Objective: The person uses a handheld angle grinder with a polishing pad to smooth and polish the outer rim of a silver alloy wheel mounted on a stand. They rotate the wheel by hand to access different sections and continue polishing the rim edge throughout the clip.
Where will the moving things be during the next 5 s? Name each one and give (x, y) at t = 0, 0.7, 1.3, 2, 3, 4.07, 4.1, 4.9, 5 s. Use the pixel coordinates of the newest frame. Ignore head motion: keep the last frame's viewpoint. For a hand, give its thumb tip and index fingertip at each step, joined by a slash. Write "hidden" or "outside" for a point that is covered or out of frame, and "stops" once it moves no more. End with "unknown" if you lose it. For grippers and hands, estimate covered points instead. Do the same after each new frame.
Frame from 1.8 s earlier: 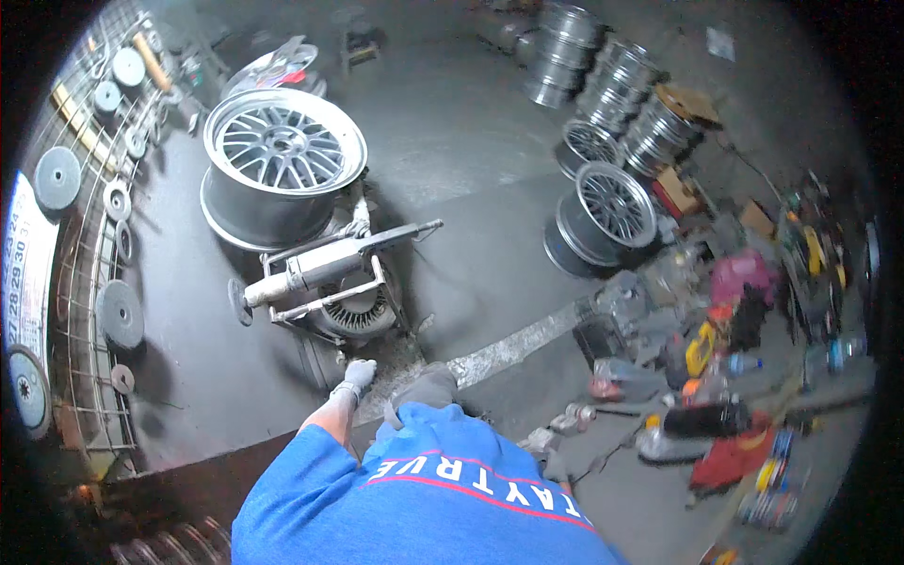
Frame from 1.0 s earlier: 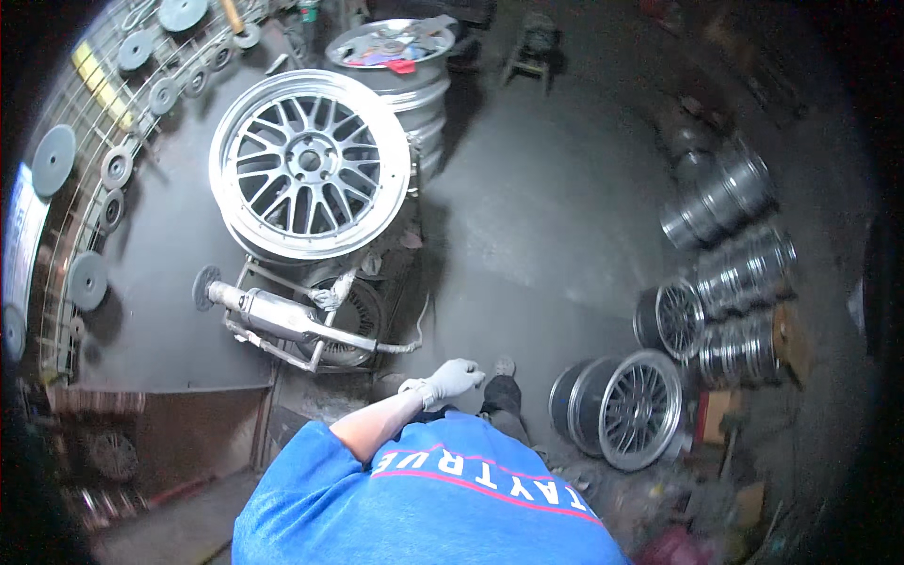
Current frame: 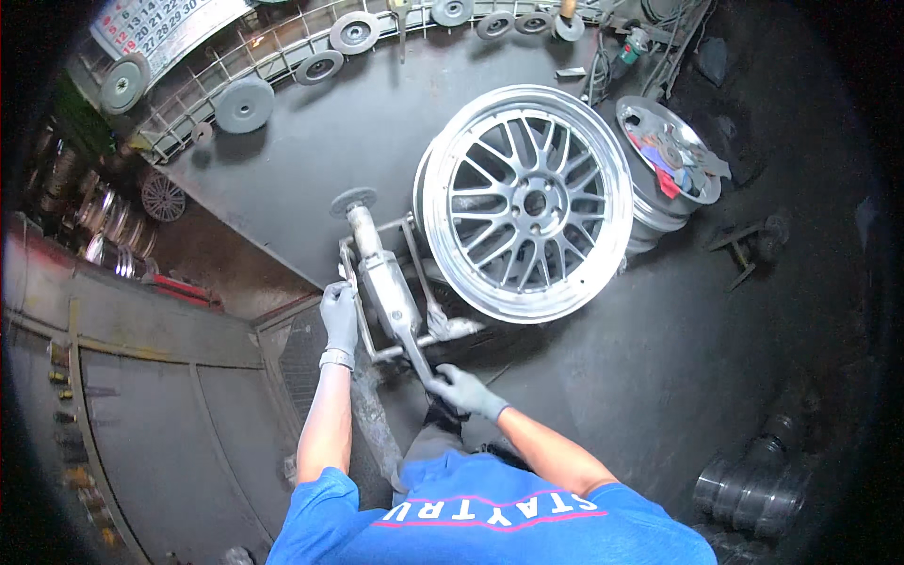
grey angle grinder with polishing disc: (387, 287) (387, 290) (369, 324) (529, 415) (576, 422) (598, 392) (597, 391) (561, 418) (555, 416)
left hand: (351, 286)/(351, 285) (373, 243)/(377, 248) (328, 268)/(343, 257) (469, 383)/(477, 383) (546, 377)/(544, 371) (542, 385)/(542, 384) (542, 384)/(542, 383) (517, 411)/(506, 412) (508, 409)/(501, 410)
right hand: (428, 384)/(440, 369) (414, 382)/(426, 360) (436, 395)/(438, 372) (597, 447)/(593, 426) (617, 473)/(608, 451) (651, 395)/(638, 386) (651, 394)/(638, 385) (628, 411)/(615, 398) (624, 409)/(608, 400)

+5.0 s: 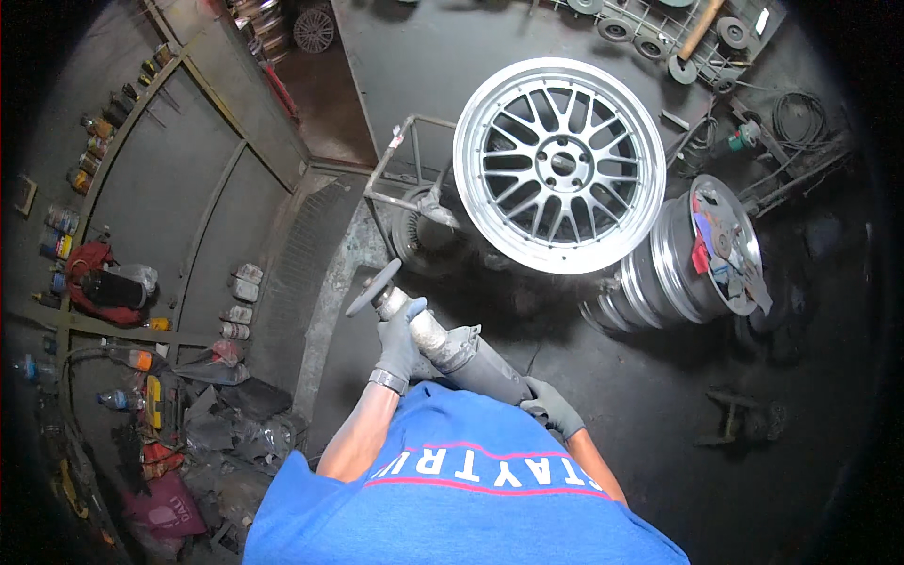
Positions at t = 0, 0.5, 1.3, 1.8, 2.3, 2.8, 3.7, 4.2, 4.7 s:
grey angle grinder with polishing disc: (455, 350) (442, 329) (421, 356) (443, 355) (554, 357) (549, 358) (521, 365) (493, 353) (505, 365)
left hand: (420, 300)/(415, 300) (389, 301)/(393, 298) (371, 319)/(376, 316) (410, 306)/(416, 298) (567, 283)/(561, 283) (559, 284)/(552, 286) (548, 300)/(537, 294) (513, 287)/(504, 282) (531, 304)/(520, 294)
right hand: (519, 406)/(513, 389) (646, 164)/(665, 163) (569, 287)/(569, 295) (481, 384)/(476, 377) (553, 425)/(561, 409) (545, 420)/(559, 408) (503, 423)/(523, 411) (484, 409)/(502, 395) (488, 419)/(503, 408)

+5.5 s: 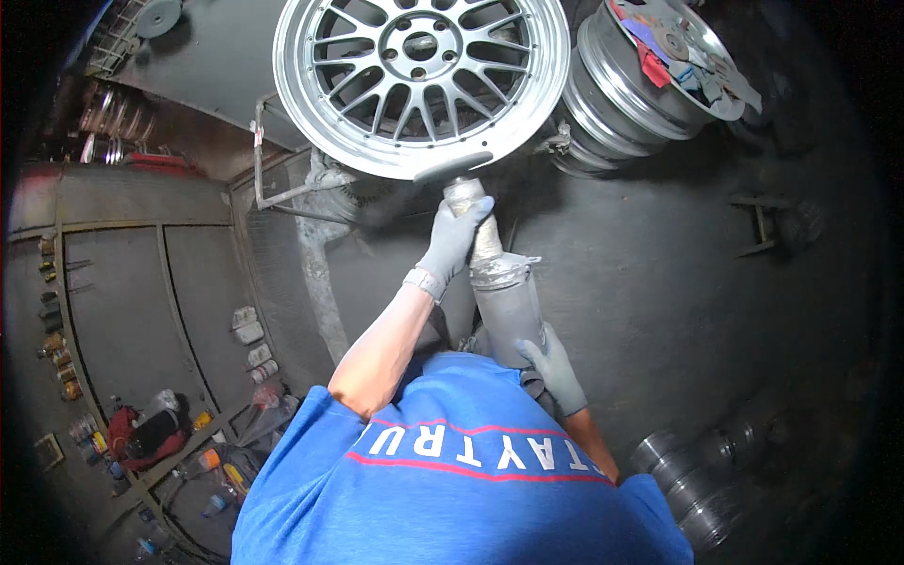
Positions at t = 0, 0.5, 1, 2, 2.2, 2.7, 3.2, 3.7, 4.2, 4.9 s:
grey angle grinder with polishing disc: (501, 280) (509, 271) (482, 272) (424, 281) (468, 281) (558, 257) (466, 281) (447, 279) (384, 280) (531, 272)
left hand: (488, 201)/(479, 200) (486, 171)/(491, 182) (481, 166)/(494, 179) (427, 181)/(435, 191) (466, 180)/(472, 191) (526, 156)/(535, 168) (466, 176)/(476, 189) (461, 174)/(473, 191) (399, 176)/(408, 191) (513, 166)/(528, 181)
right hand: (518, 343)/(526, 323) (512, 367)/(546, 327) (445, 372)/(516, 331) (411, 377)/(463, 342) (467, 375)/(510, 335) (568, 349)/(611, 302) (448, 377)/(503, 336) (399, 371)/(470, 335) (367, 369)/(416, 337) (523, 362)/(578, 317)

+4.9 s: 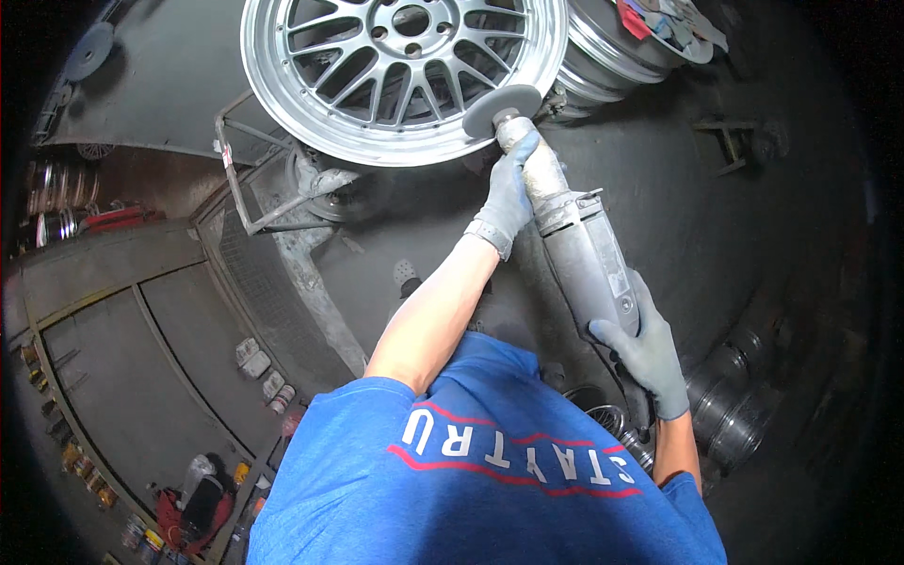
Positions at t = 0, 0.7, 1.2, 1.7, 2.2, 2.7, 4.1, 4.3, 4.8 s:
grey angle grinder with polishing disc: (575, 237) (476, 261) (562, 243) (487, 242) (574, 233) (505, 241) (582, 227) (633, 181) (630, 187)
left hand: (528, 135)/(541, 147) (421, 172)/(424, 173) (527, 153)/(519, 156) (413, 163)/(415, 165) (529, 145)/(522, 148) (437, 166)/(438, 170) (527, 137)/(536, 146) (566, 98)/(580, 105) (556, 119)/(564, 121)
right hand: (599, 325)/(627, 271) (526, 336)/(539, 278) (592, 314)/(602, 273) (545, 300)/(540, 255) (609, 299)/(613, 258) (562, 299)/(558, 255) (620, 306)/(641, 261) (677, 259)/(692, 213) (679, 252)/(681, 201)

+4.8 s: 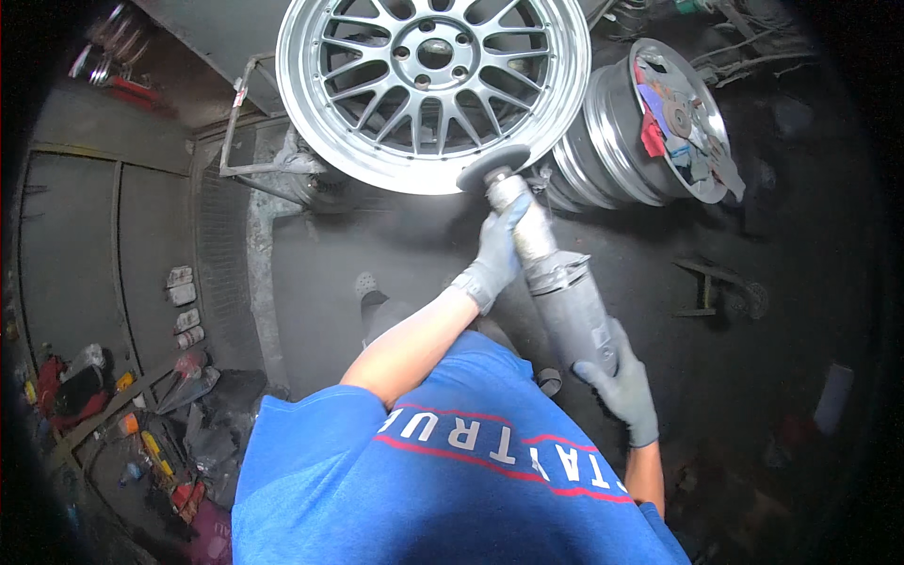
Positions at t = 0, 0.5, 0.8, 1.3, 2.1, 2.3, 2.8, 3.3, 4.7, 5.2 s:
grey angle grinder with polishing disc: (561, 287) (507, 278) (575, 272) (510, 280) (514, 274) (545, 274) (533, 281) (495, 279) (513, 291) (396, 261)
left hand: (520, 196)/(530, 201) (460, 196)/(456, 195) (543, 185)/(536, 185) (467, 206)/(462, 205) (468, 207)/(464, 206) (514, 207)/(499, 195) (502, 222)/(493, 213) (460, 214)/(451, 210) (500, 222)/(483, 210) (373, 182)/(369, 170)
right hand: (580, 366)/(609, 320) (542, 345)/(555, 303) (595, 345)/(610, 307) (550, 340)/(560, 299) (552, 331)/(561, 290) (576, 330)/(585, 291) (558, 336)/(565, 296) (528, 329)/(532, 292) (535, 349)/(540, 317) (418, 326)/(441, 292)

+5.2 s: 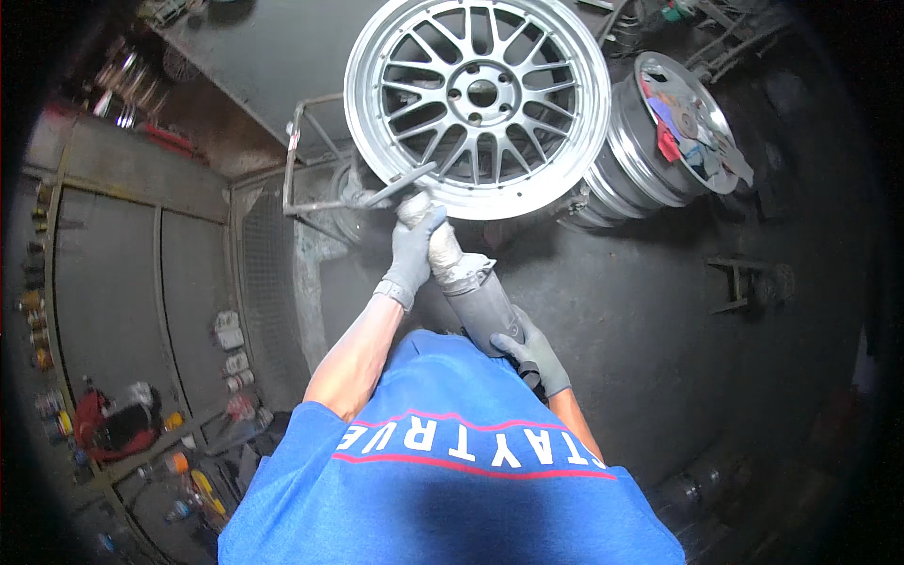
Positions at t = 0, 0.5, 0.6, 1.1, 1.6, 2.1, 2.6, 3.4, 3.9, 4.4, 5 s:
grey angle grinder with polishing disc: (469, 282) (438, 285) (435, 289) (444, 286) (455, 303) (541, 316) (493, 292) (538, 320) (467, 316) (499, 308) (525, 305)
left hand: (442, 212)/(434, 202) (381, 247)/(379, 241) (378, 256)/(370, 250) (385, 258)/(376, 250) (424, 248)/(426, 240) (538, 237)/(530, 239) (465, 212)/(461, 211) (538, 249)/(530, 247) (469, 239)/(462, 235) (482, 232)/(474, 229) (503, 233)/(494, 227)
right hand: (494, 339)/(509, 308) (594, 153)/(607, 153) (599, 93)/(617, 95) (584, 112)/(593, 116) (497, 317)/(482, 316) (559, 374)/(557, 357) (524, 346)/(524, 325) (545, 374)/(554, 351) (476, 371)/(484, 348) (523, 356)/(526, 333) (553, 349)/(550, 329)

